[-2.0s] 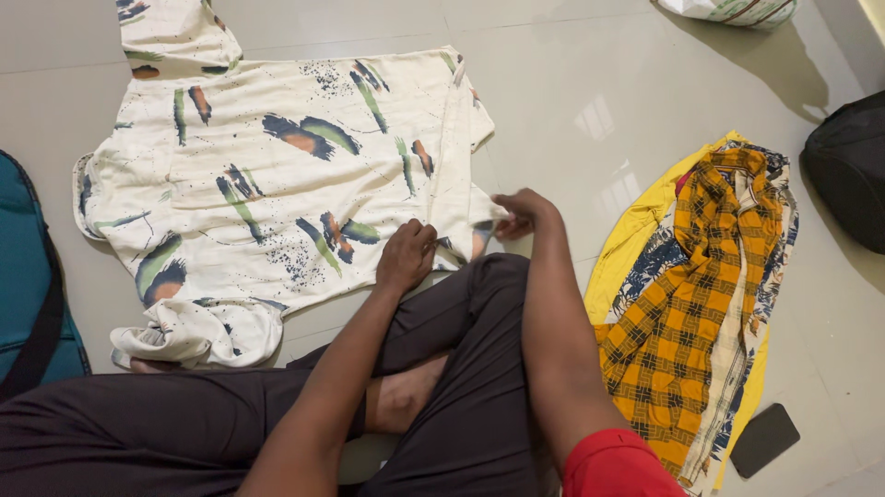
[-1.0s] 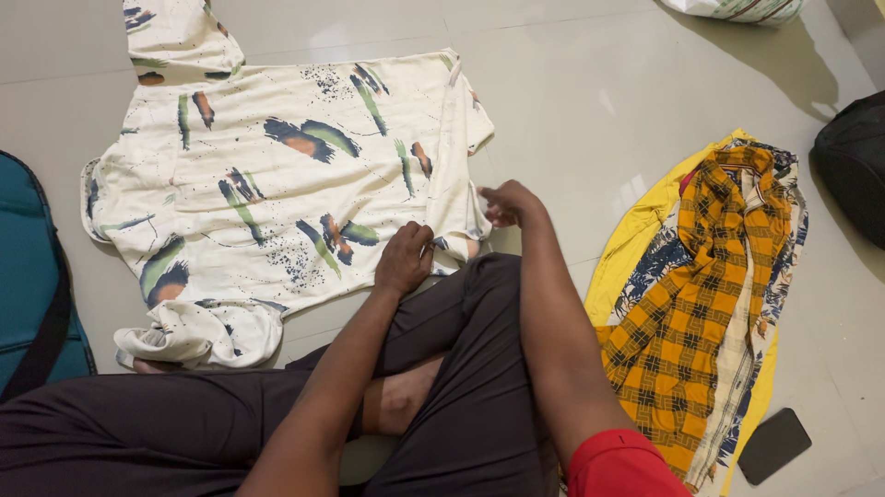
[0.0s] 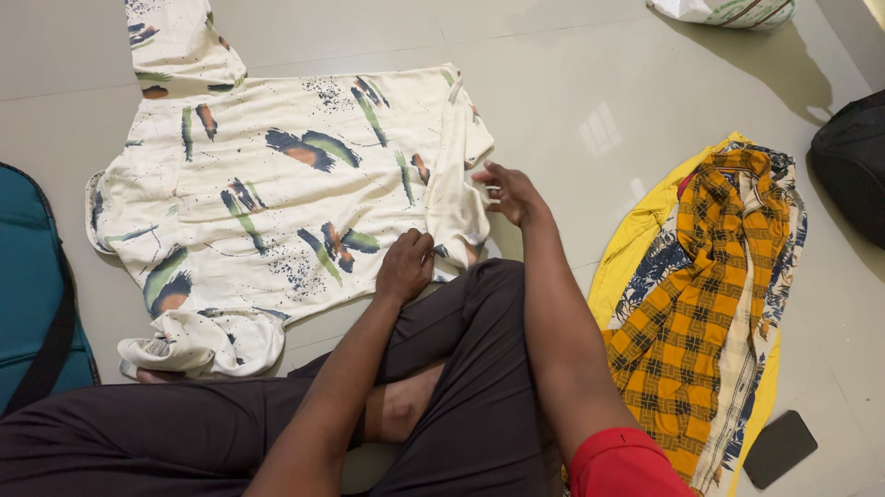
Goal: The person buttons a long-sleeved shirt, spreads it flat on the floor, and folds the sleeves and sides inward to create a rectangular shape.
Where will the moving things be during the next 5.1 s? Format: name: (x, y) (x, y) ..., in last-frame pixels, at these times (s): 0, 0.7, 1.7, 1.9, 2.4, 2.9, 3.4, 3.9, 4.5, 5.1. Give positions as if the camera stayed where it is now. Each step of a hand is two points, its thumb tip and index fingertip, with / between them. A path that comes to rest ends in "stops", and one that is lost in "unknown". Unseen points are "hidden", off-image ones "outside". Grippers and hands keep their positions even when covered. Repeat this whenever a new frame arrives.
cream long-sleeved shirt with brushstroke print: (293, 181) (291, 182) (290, 179) (291, 176) (290, 174) (291, 186) (282, 185) (265, 187) (277, 190) (285, 186)
left hand: (431, 255)/(429, 248) (429, 257)/(426, 251) (432, 254)/(428, 247) (433, 252)/(430, 247) (453, 260)/(452, 231) (249, 342)/(253, 292) (257, 323)/(266, 297) (263, 325)/(267, 308) (224, 297)/(179, 241) (223, 302)/(178, 251)
right hand: (484, 170)/(476, 179) (498, 161)/(499, 158) (497, 188)/(515, 192) (522, 177)/(525, 167) (505, 246)/(505, 241) (511, 227)/(519, 224) (473, 199)/(490, 196) (486, 215)/(500, 198) (390, 263)/(392, 193) (427, 255)/(429, 187)

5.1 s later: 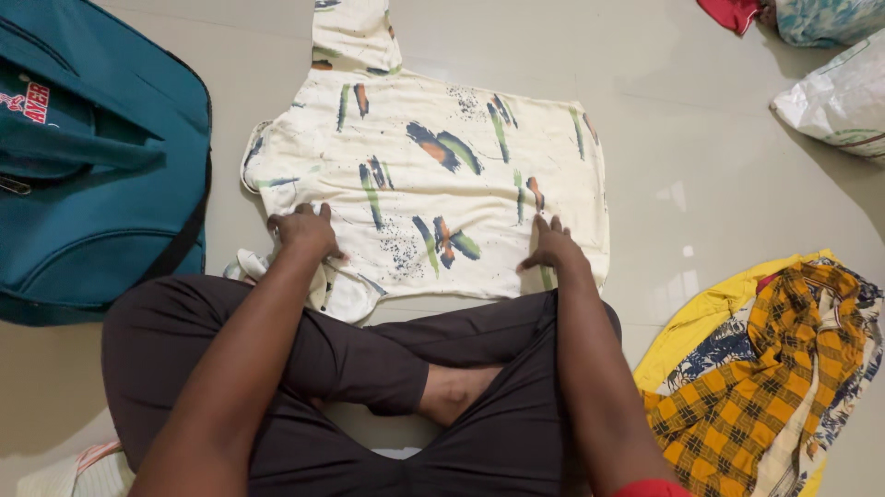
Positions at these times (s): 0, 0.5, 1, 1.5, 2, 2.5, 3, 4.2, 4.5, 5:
cream long-sleeved shirt with brushstroke print: (423, 178) (424, 188) (428, 161) (430, 144) (443, 147) (439, 147) (440, 149) (429, 173) (427, 171) (420, 168)
left hand: (345, 260)/(321, 206) (352, 232)/(337, 171) (356, 189)/(340, 119) (353, 178)/(332, 116) (324, 236)/(304, 203) (299, 223)/(308, 189) (309, 204)/(321, 188) (272, 237)/(284, 232) (272, 209)/(284, 201) (282, 170)/(272, 174)
right hand: (521, 274)/(538, 214) (506, 263)/(534, 193) (523, 214)/(536, 147) (519, 204)/(546, 149) (462, 249)/(461, 230) (481, 239)/(468, 215) (472, 233)/(472, 218) (596, 273)/(588, 272) (600, 258)/(595, 249) (591, 206)/(600, 208)

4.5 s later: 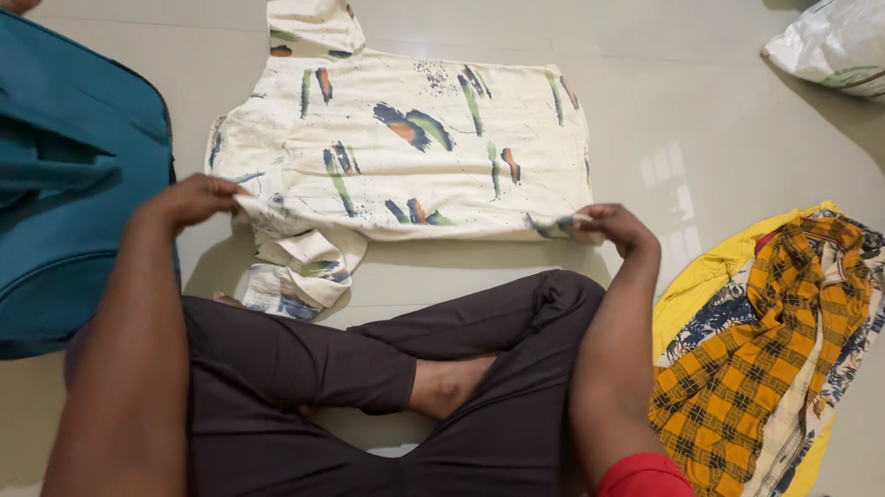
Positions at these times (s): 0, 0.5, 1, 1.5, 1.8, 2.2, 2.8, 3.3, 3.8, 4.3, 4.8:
cream long-sleeved shirt with brushstroke print: (393, 157) (387, 162) (387, 168) (396, 168) (400, 172) (398, 172) (394, 175) (394, 170) (388, 171) stops
left hand: (235, 209)/(249, 199) (243, 168)/(234, 173) (243, 205)/(241, 205) (263, 193)/(271, 172) (258, 186)/(267, 181) (261, 181)/(255, 195) (264, 219)/(237, 203) (248, 218)/(237, 216) (247, 225)/(232, 219) (242, 205)/(215, 209) (351, 215)/(325, 166)
right hand: (578, 232)/(573, 224) (567, 180)/(576, 182) (566, 189)/(577, 178) (310, 307)/(265, 291) (357, 263)/(348, 241) (586, 151)/(581, 149) (558, 194)/(569, 175) (571, 212)/(582, 187) (575, 218)/(582, 202) (578, 182)/(583, 178) (422, 214)/(428, 174)

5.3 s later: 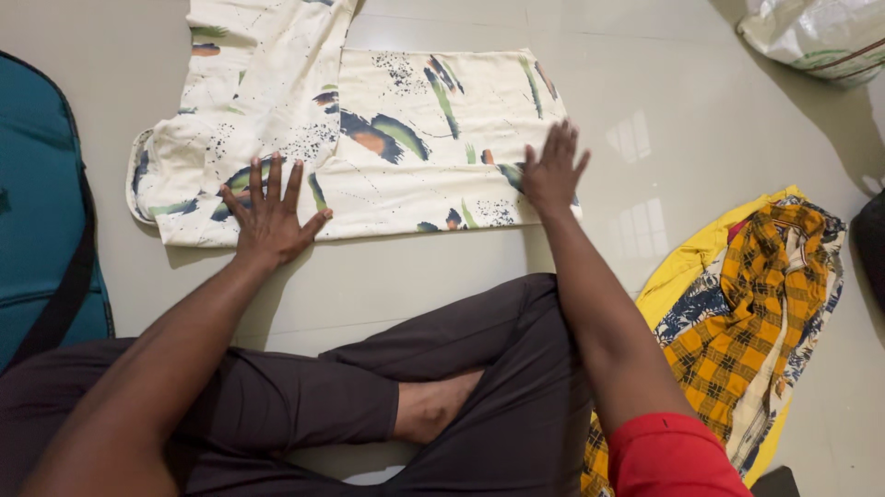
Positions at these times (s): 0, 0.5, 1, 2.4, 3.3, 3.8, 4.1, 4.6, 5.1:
cream long-sleeved shirt with brushstroke print: (364, 159) (364, 159) (364, 159) (364, 159) (382, 164) (382, 165) (385, 161) (391, 164) (381, 163)
left hand: (330, 218)/(297, 164) (327, 218)/(295, 166) (326, 227)/(295, 174) (387, 330)/(370, 336) (236, 231)/(228, 228) (231, 216)/(216, 214) (252, 225)/(222, 225) (256, 239)/(194, 220) (251, 223)/(180, 196)
right hand: (529, 148)/(558, 125) (452, 190)/(463, 152) (469, 200)/(485, 164) (418, 294)/(435, 258) (415, 313)/(431, 236) (437, 218)/(453, 199) (431, 196)/(450, 163) (520, 179)/(550, 166) (480, 198)/(504, 162)

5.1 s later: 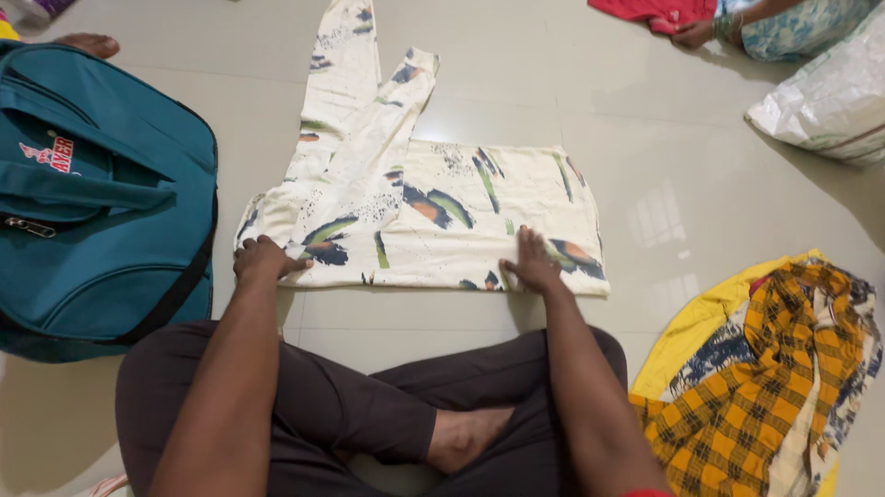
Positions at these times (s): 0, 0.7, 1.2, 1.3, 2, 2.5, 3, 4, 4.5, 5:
cream long-sleeved shirt with brushstroke print: (420, 225) (412, 225) (417, 226) (417, 229) (422, 231) (422, 231) (421, 244) (418, 233) (407, 226) (417, 231)
left hand: (311, 268)/(260, 244) (290, 283)/(267, 272) (257, 265)/(253, 262) (257, 254)/(256, 251) (284, 240)/(271, 231) (367, 156)/(353, 152) (378, 135)/(361, 127) (400, 295)/(404, 289) (357, 241)/(365, 230) (339, 224)/(342, 217)
right hand: (504, 256)/(526, 227) (476, 297)/(494, 258) (480, 276)/(497, 251) (480, 269)/(497, 247) (456, 265)/(471, 268) (444, 277)/(458, 278) (447, 277)/(461, 279) (446, 298)/(433, 282) (511, 220)/(510, 216) (558, 223)/(562, 215)

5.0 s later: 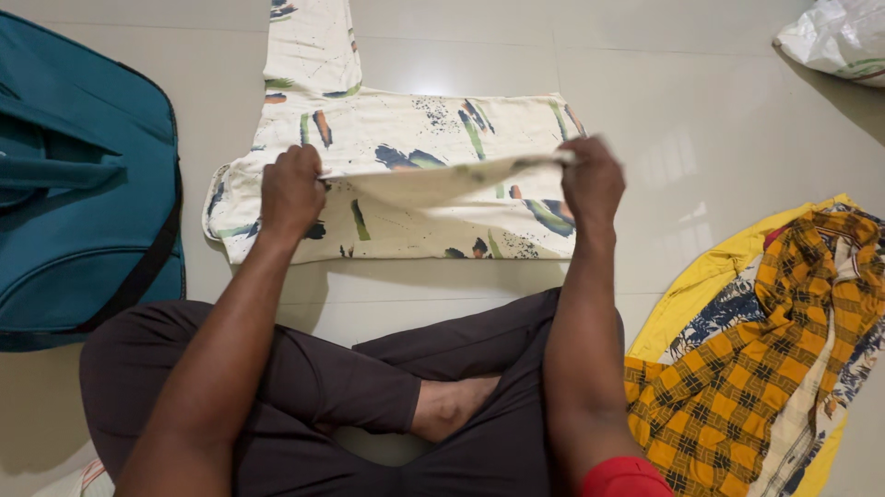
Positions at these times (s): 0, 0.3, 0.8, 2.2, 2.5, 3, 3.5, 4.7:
left hand: (316, 175)/(317, 168) (344, 240)/(349, 229) (359, 184)/(343, 167) (314, 227)/(310, 207) (304, 228)/(302, 213) (221, 247)/(195, 248) (165, 296)/(146, 271) (413, 356)/(385, 321)
right hand: (554, 169)/(559, 160) (573, 208)/(583, 191) (564, 216)/(575, 221) (584, 213)/(604, 203) (543, 214)/(557, 205) (583, 214)/(589, 210) (581, 327)/(588, 307) (572, 335)/(596, 310)

